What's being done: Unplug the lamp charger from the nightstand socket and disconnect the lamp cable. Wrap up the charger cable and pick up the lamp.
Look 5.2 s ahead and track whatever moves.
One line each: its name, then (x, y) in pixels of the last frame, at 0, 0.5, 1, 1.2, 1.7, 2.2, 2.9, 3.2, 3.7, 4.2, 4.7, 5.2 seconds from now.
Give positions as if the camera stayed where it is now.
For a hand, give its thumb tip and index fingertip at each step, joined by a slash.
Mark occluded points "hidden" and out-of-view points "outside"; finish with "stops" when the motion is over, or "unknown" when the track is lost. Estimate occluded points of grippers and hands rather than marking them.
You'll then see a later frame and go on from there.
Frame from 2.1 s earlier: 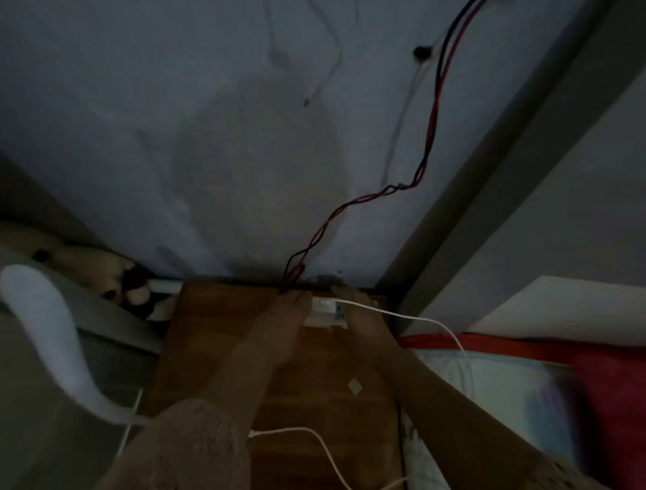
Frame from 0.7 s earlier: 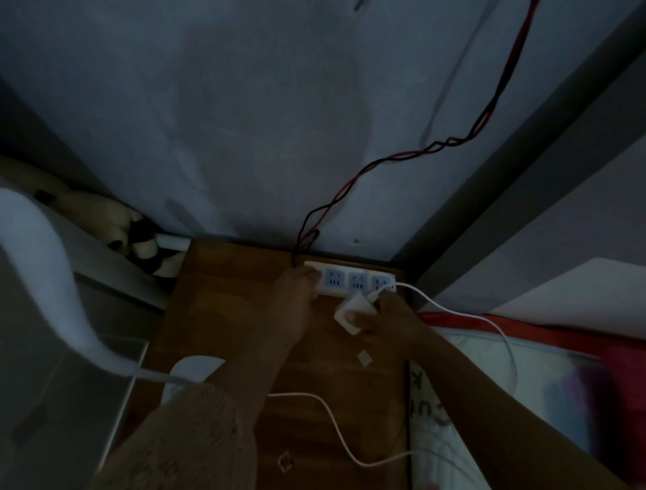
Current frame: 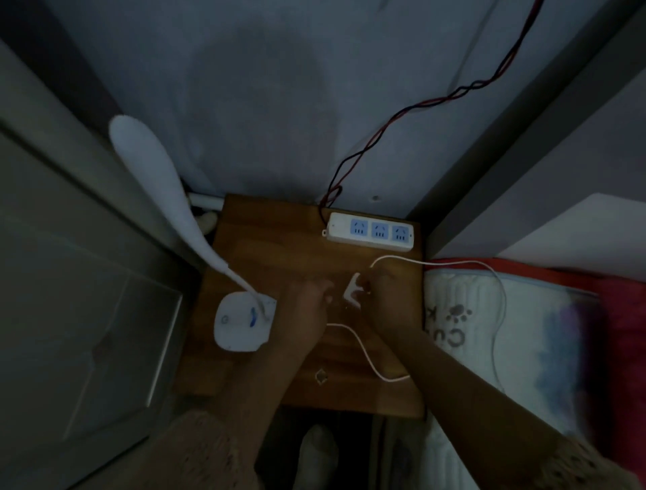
white gooseneck desk lamp: (226, 271) (226, 271) (235, 248) (212, 233) (212, 241) (232, 264) (226, 266) stops
white charger with cable: (354, 290) (357, 290) (357, 290) (357, 290) (357, 290) (359, 284) (360, 290) (356, 289) (333, 265) (307, 234) (321, 210) (349, 270)
left hand: (324, 293)/(334, 289) (271, 341)/(268, 331) (268, 309)/(265, 308) (265, 306)/(263, 300) (262, 310)/(260, 306) (266, 322)/(258, 312) (322, 294)/(333, 304) (319, 286)/(330, 293) (344, 249)/(345, 256) (313, 216)/(314, 226) (329, 188)/(340, 193) (352, 246)/(365, 251)
right hand: (354, 291)/(355, 283) (295, 335)/(291, 312) (288, 325)/(287, 311) (288, 323)/(288, 316) (281, 325)/(282, 318) (307, 291)/(304, 291) (375, 279)/(368, 267) (369, 293)/(361, 268) (355, 278)/(350, 272) (390, 347)/(391, 342) (388, 294)/(380, 299) (456, 244)/(476, 256)

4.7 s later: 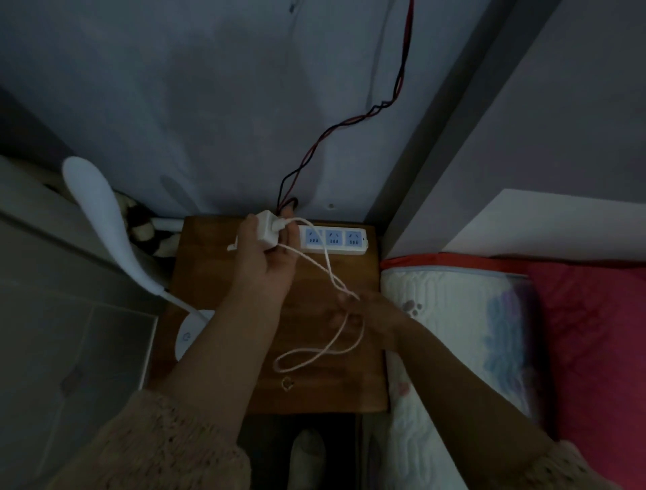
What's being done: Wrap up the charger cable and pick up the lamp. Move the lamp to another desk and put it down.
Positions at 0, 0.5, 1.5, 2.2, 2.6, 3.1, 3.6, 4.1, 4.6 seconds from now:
white gooseneck desk lamp: (166, 295) (166, 295) (166, 295) (193, 291) (347, 417) hidden hidden hidden hidden
white charger with cable: (265, 228) (296, 282) (225, 370) (83, 417) (155, 476) hidden hidden hidden hidden
left hand: (262, 210)/(276, 212) (291, 260)/(309, 263) (231, 357)/(238, 345) (87, 407)/(88, 397) outside/(156, 484) unknown
right hand: (337, 300)/(331, 305) (385, 249)/(401, 258) (304, 314)/(294, 321) (202, 323)/(200, 334) (331, 452)/(318, 466) unknown

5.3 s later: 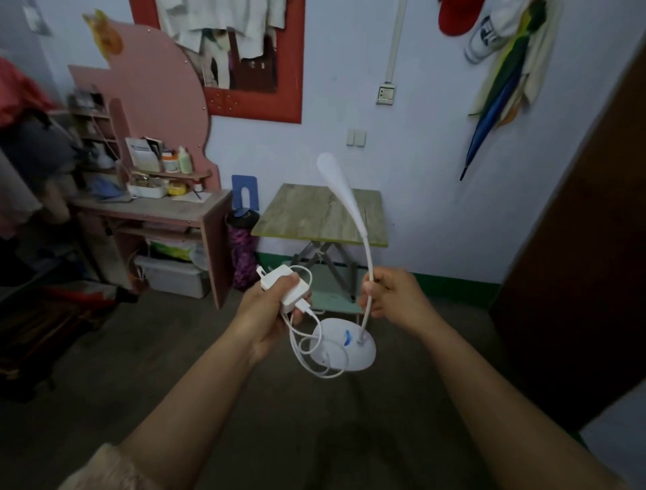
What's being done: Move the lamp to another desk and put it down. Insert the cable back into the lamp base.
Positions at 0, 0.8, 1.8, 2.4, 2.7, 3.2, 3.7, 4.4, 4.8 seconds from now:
white gooseneck desk lamp: (365, 242) (327, 153) (304, 162) stops
white charger with cable: (285, 287) (300, 167) (285, 160) (312, 150) (334, 146) (370, 155) (356, 182) (352, 171) (350, 173)
left hand: (298, 277)/(303, 278) (305, 164)/(306, 164) (289, 157)/(290, 159) (315, 145)/(316, 150) (326, 144)/(331, 144) (335, 150)/(338, 154) (337, 157)/(340, 160) (335, 146)/(333, 150) (336, 134)/(337, 137)
right hand: (366, 283)/(362, 293) (329, 170)/(326, 173) (307, 173)/(306, 176) (320, 152)/(318, 155) (338, 150)/(337, 152) (374, 164)/(371, 169) (360, 197)/(359, 200) (350, 184)/(349, 184) (357, 197)/(356, 199)

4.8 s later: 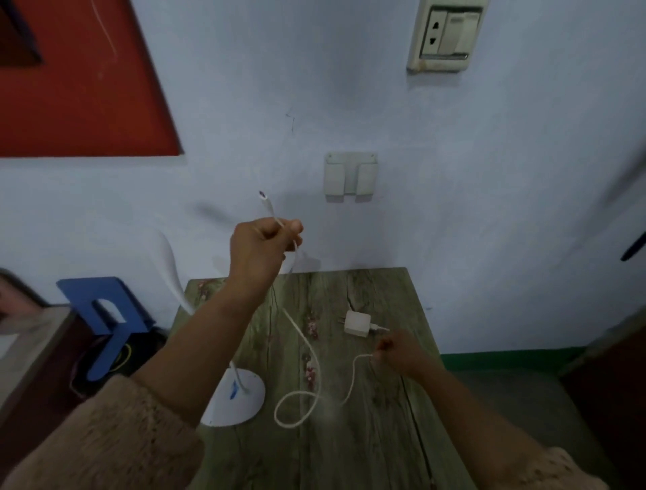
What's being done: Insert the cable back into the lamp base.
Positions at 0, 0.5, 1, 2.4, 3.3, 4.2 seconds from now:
white gooseneck desk lamp: (192, 311) (192, 311) (192, 311) (192, 311) (192, 311) (155, 332)
white charger with cable: (357, 323) (349, 337) (350, 337) (350, 335) (348, 337) (344, 331)
left hand: (297, 220)/(301, 227) (325, 262)/(323, 262) (263, 268)/(283, 263) (312, 303)/(315, 314) (257, 409)/(262, 418) (226, 363)/(241, 372)
right hand: (377, 354)/(375, 356) (312, 313)/(308, 315) (347, 298)/(351, 306) (328, 307)/(328, 304) (304, 390)/(305, 389) (274, 383)/(276, 382)

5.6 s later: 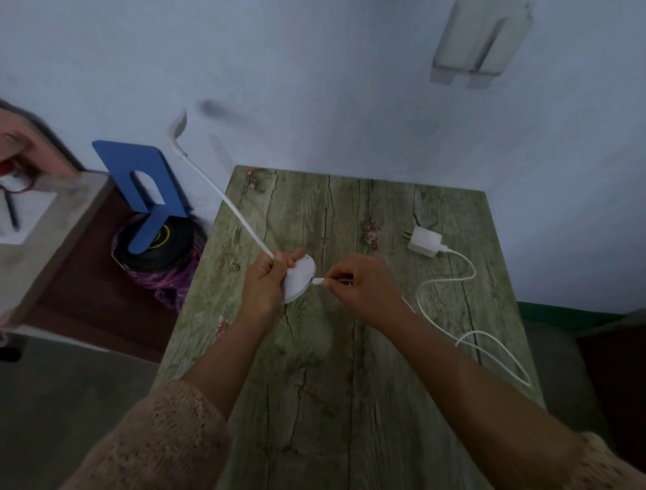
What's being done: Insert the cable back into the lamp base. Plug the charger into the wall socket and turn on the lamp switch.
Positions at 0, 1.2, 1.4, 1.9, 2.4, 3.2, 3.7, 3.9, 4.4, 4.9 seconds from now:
white gooseneck desk lamp: (220, 193) (287, 180) (283, 180) (278, 173) stops
white charger with cable: (425, 241) (428, 240) (429, 240) (431, 236) (427, 234) outside outside outside outside outside
left hand: (281, 253)/(298, 266) (315, 272)/(315, 262) (312, 278)/(296, 267) (382, 241)/(375, 266) (410, 209)/(403, 227) (644, 8)/outside outside outside outside outside
right hand: (324, 276)/(326, 281) (340, 289)/(339, 294) (346, 289)/(346, 296) (428, 252)/(421, 252) (420, 246)/(432, 226) outside outside outside outside outside

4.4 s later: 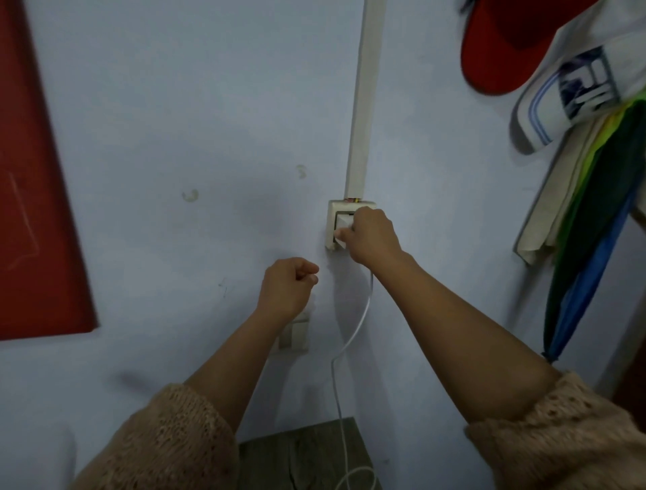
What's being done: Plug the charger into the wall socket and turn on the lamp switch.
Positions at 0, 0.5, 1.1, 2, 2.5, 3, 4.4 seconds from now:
left hand: (310, 275)/(316, 269) (305, 335)/(319, 319) (339, 428)/(339, 440) (288, 387)/(301, 394) (286, 387)/(293, 386) (285, 363)/(286, 372) (287, 350)/(296, 354)
right hand: (338, 231)/(352, 237) (364, 222)/(366, 251) outside (342, 478)/outside (298, 429)/(293, 434) (293, 429)/(297, 439) (308, 300)/(305, 306)

